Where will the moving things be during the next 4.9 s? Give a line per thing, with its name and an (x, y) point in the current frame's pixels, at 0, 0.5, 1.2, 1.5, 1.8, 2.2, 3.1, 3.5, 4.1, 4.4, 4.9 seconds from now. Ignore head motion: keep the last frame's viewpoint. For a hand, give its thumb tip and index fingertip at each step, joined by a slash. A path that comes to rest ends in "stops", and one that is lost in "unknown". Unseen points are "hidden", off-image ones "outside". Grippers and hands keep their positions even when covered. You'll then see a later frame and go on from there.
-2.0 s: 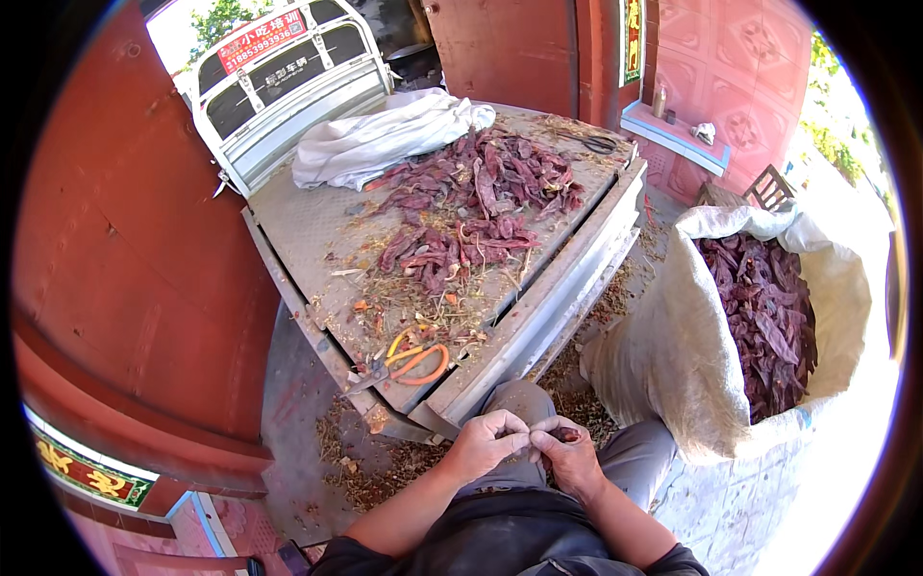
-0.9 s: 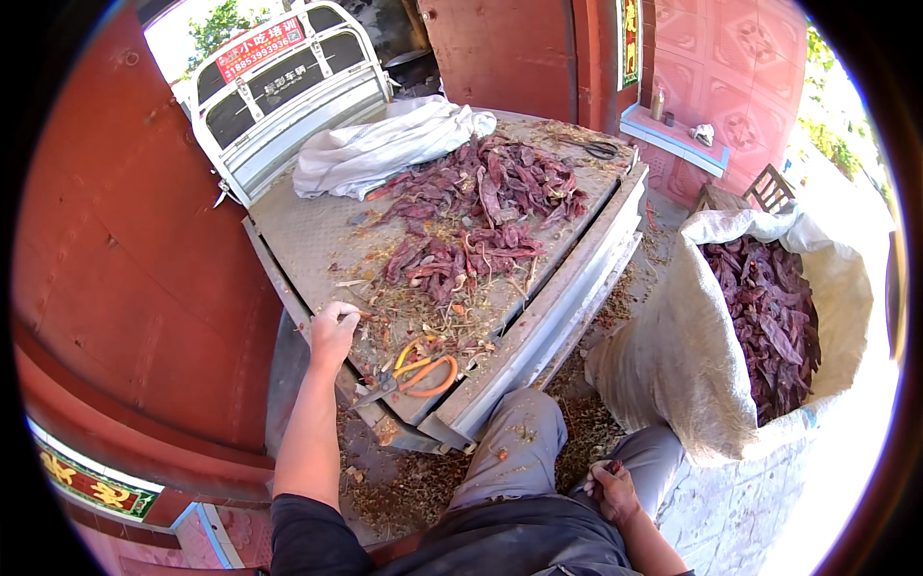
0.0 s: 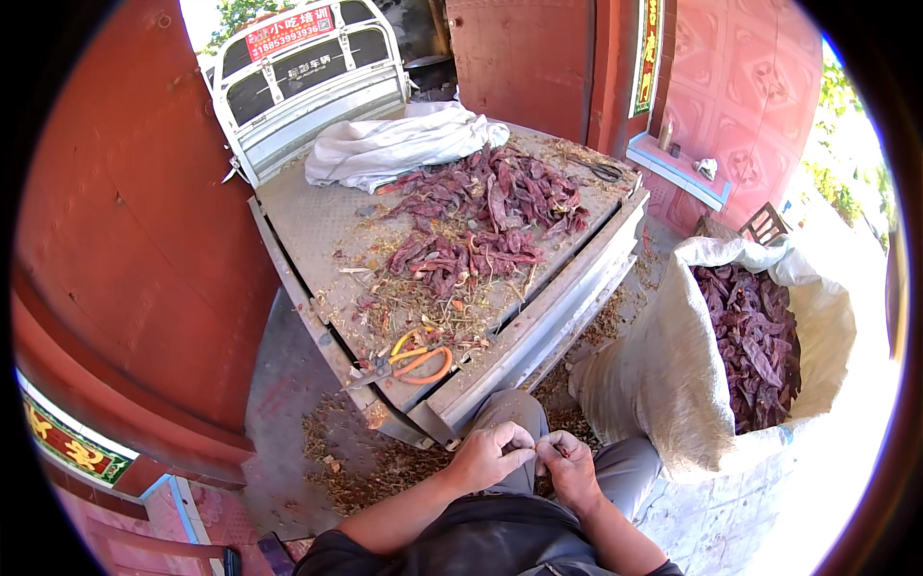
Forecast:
orange-handled scissors: (407, 363) (407, 363) (407, 363) (407, 363) (407, 363) (407, 363) (398, 367) (366, 326) (349, 308) stops
small dried chili piece: (561, 448) (772, 357) hidden hidden hidden hidden hidden hidden hidden hidden hidden
small dried chili piece: hidden hidden hidden (350, 287) (430, 357) (545, 437) hidden hidden hidden hidden hidden
small dried chili piece: hidden hidden hidden hidden hidden hidden hidden hidden hidden (443, 339) (449, 359)
left hand: (527, 454)/(525, 443) (355, 307)/(352, 303) (360, 301)/(359, 298) (341, 288)/(340, 286) (413, 358)/(414, 355) (509, 437)/(512, 429) (395, 398)/(392, 396) (344, 354)/(344, 356) (464, 351)/(459, 339) (435, 340)/(433, 338) (435, 349)/(437, 342)
right hand: (540, 446)/(536, 449) (777, 367)/(782, 355) (728, 408)/(727, 399) (708, 409)/(709, 401) (596, 426)/(600, 412) (543, 448)/(542, 440) (637, 446)/(640, 437) (614, 449)/(616, 443) (603, 465)/(601, 466) (601, 468)/(597, 470) (592, 472)/(588, 469)

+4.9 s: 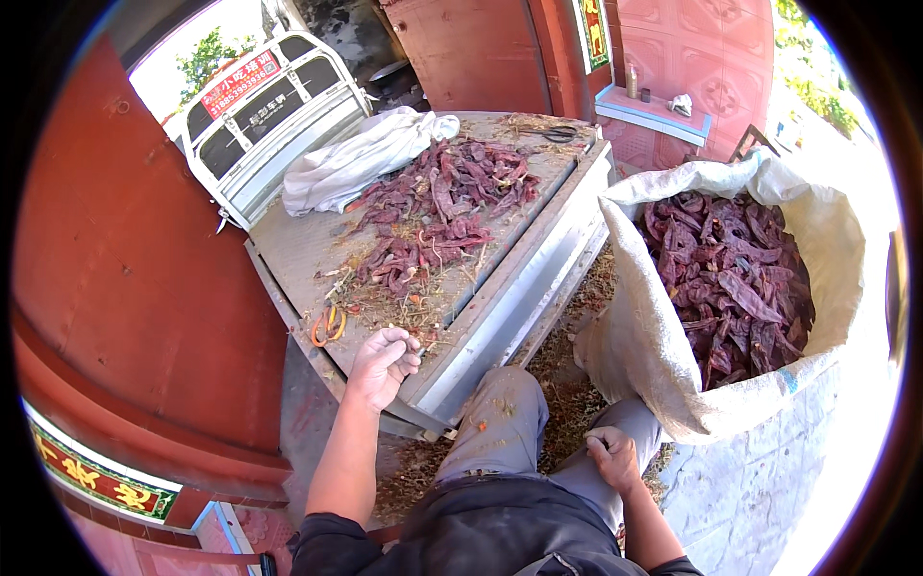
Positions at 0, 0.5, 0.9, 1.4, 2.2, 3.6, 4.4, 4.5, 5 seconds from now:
dried red chili pepper: hidden hidden hidden (379, 254) (368, 285) (532, 419) (513, 425) (504, 425) (516, 423)
dried red chili pepper: hidden hidden hidden hidden hidden hidden (428, 366) (460, 392) (498, 421)
left hand: (398, 343)/(400, 336) (546, 236)/(547, 196) (353, 294)/(348, 282) (366, 275)/(368, 254) (352, 301)/(358, 282) (378, 295)/(378, 291) (397, 369)/(403, 365) (435, 395)/(440, 391) (483, 425)/(485, 420)
right hand: (591, 443)/(589, 441) (598, 438)/(595, 435) (591, 443)/(589, 440) (595, 438)/(594, 436) (583, 439)/(584, 436) (520, 433)/(526, 416) (486, 433)/(491, 401) (476, 431)/(477, 396) (485, 436)/(491, 428)

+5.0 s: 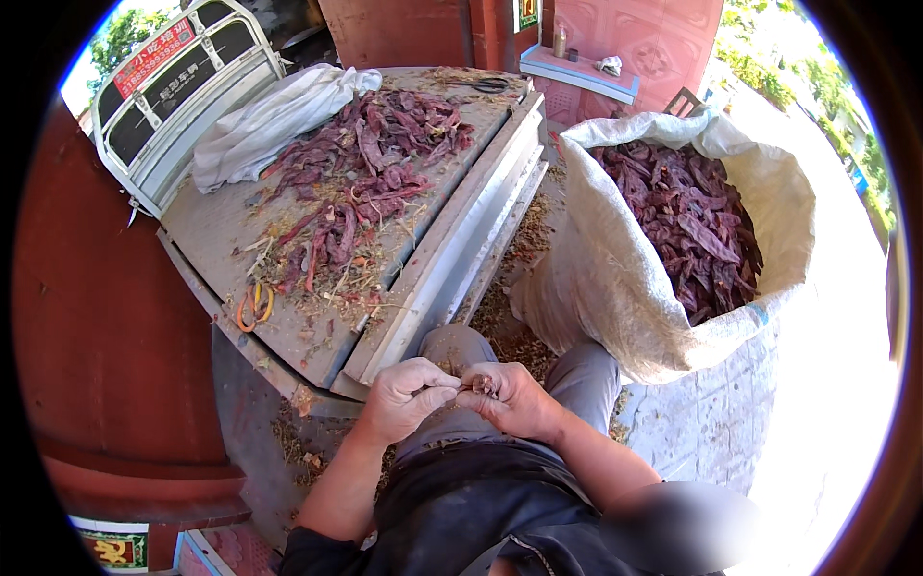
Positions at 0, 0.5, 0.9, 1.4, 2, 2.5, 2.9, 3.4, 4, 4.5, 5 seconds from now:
dried red chili pepper: (485, 384) (503, 363) (506, 373) (518, 360) (521, 365) (518, 367) (518, 367) (523, 361) (532, 369) (720, 328) (748, 237)
dried red chili pepper: (464, 386) (478, 391) (481, 383) (491, 375) (497, 379) (495, 388) (492, 395) (502, 402) (488, 390) (672, 301) hidden
left hand: (448, 392)/(449, 387) (464, 361)/(456, 364) (466, 361)/(465, 374) (475, 348)/(476, 365) (490, 359)/(477, 362) (480, 365)/(484, 372) (479, 359)/(478, 362) (476, 346)/(484, 359) (452, 339)/(464, 351) (459, 359)/(459, 364) (472, 368)/(472, 342)
right hand: (455, 405)/(458, 395) (470, 373)/(469, 388) (474, 384)/(482, 388) (485, 370)/(484, 382) (489, 372)/(487, 382) (485, 380)/(482, 390) (489, 369)/(485, 386) (492, 367)/(490, 380) (487, 383)/(485, 395) (678, 317)/(665, 308) (714, 236)/(721, 213)

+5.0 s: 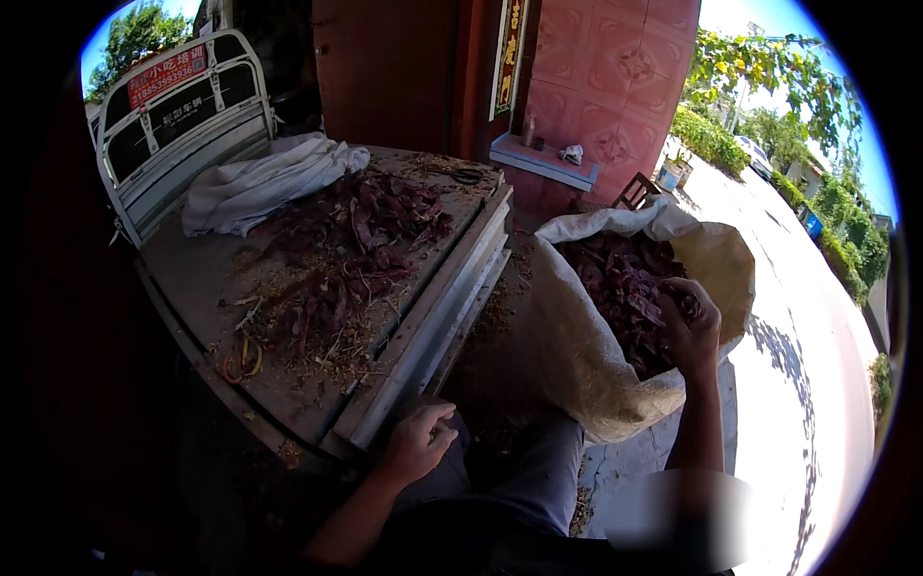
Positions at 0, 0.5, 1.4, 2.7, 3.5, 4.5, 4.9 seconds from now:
dried red chili pepper: hidden hidden (470, 415) (458, 438) (530, 457) (502, 451) (486, 439)
broad dried red chili pepper: hidden hidden (325, 308) (325, 308) (325, 308) (364, 359) (470, 411)
left hand: (447, 434)/(446, 411) (301, 346)/(287, 344) (447, 451)/(444, 453) (442, 443)/(432, 446) (409, 413)/(404, 409) (336, 394)/(339, 392) (438, 443)/(440, 435)
right hand: (658, 308)/(665, 289) (675, 357)/(672, 349) (489, 390)/(456, 399) (452, 437)/(464, 446) (534, 413)/(524, 419) (494, 412)/(488, 412) (479, 396)/(465, 393)

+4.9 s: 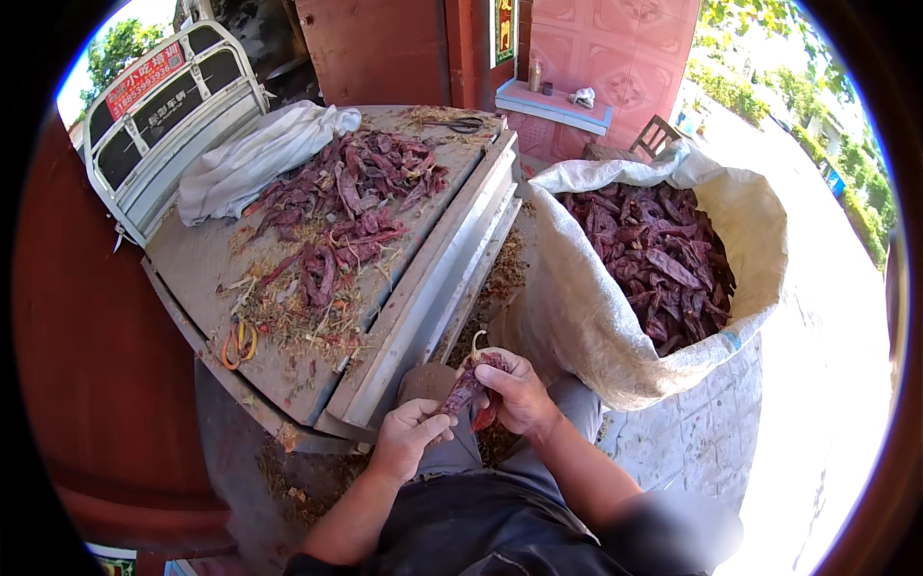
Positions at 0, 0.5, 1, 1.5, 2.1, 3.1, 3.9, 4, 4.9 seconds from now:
dried red chili pepper: (486, 415) (488, 445) (488, 457) hidden hidden (730, 270) hidden hidden hidden
broad dried red chili pepper: (466, 386) (461, 425) (466, 433) (462, 436) (461, 413) (696, 264) hidden hidden hidden
dried red chili pepper: hidden (310, 280) (310, 280) (310, 280) (310, 280) (310, 280) (284, 313) (282, 318) (263, 349)
left hand: (439, 417)/(442, 407) (450, 405)/(452, 401) (445, 430)/(448, 421) (448, 447)/(435, 443) (441, 436)/(429, 443) (366, 347)/(360, 336) (280, 338)/(271, 325) (282, 343)/(272, 330) (262, 367)/(252, 360)
right hand: (477, 367)/(463, 364) (467, 408)/(455, 412) (460, 430)/(446, 433) (460, 449)/(458, 434) (445, 431)/(448, 437) (702, 270)/(699, 257) (537, 361)/(535, 350) (504, 372)/(504, 362) (456, 419)/(456, 415)

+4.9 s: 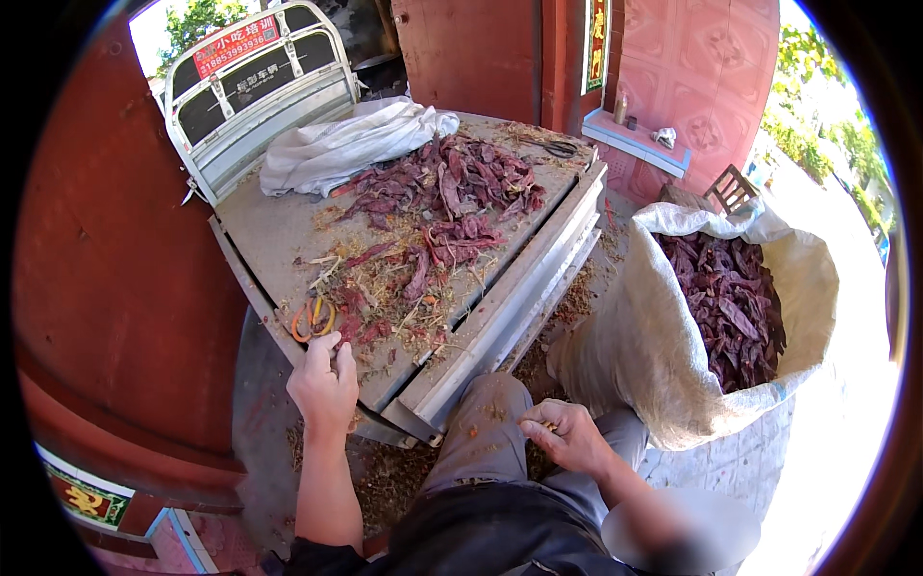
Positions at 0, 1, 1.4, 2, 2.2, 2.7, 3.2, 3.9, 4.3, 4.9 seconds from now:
dried red chili pepper: (346, 327) (391, 383) (412, 406) (464, 402) (482, 400) (493, 394) (499, 413) (492, 434) (497, 446) (528, 416)
long dried red chili pepper: hidden (358, 323) (449, 352) (502, 393) (509, 403) (527, 426) (533, 414) (526, 422) (542, 425) (546, 415)
left hand: (337, 344)/(329, 336) (310, 348)/(318, 356) (383, 383)/(390, 384) (488, 399)/(482, 371) (496, 397)/(494, 377) (483, 389)/(482, 378) (512, 419)/(512, 398) (504, 411)/(505, 415) (502, 411)/(510, 408) (531, 435)/(525, 385)
right hand: (525, 427)/(523, 423) (510, 440)/(510, 442) (487, 352)/(476, 345) (495, 407)/(483, 399) (494, 413)/(489, 399) (522, 387)/(516, 390) (523, 413)/(520, 421) (514, 430)/(524, 441) (533, 429)/(521, 431) (522, 429)/(522, 422)

